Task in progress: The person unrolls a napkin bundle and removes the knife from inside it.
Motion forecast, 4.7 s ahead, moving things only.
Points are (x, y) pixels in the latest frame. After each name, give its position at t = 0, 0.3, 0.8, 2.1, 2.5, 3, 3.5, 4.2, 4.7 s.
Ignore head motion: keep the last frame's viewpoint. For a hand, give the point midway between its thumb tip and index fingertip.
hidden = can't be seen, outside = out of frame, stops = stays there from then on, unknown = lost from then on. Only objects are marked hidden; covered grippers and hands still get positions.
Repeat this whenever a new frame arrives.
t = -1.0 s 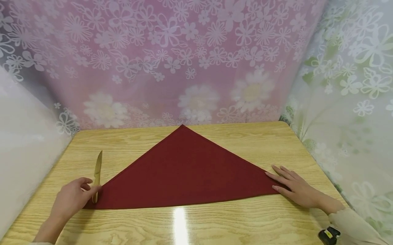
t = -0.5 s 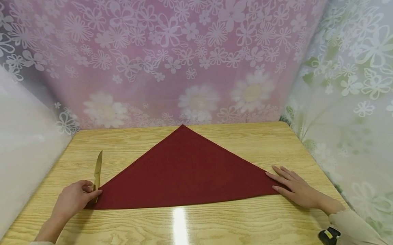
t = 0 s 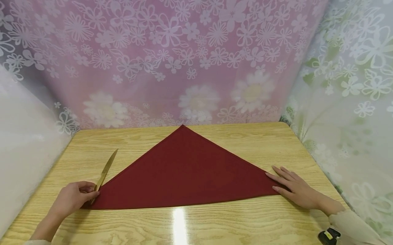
gold table knife: (104, 175) (105, 175) (109, 176) (112, 179) stops

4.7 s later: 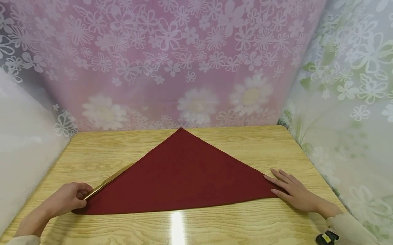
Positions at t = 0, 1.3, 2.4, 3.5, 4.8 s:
gold table knife: (107, 182) (108, 168) (120, 153) (124, 157) (123, 158)
left hand: (95, 196) (100, 181) (113, 163) (116, 165) (115, 167)

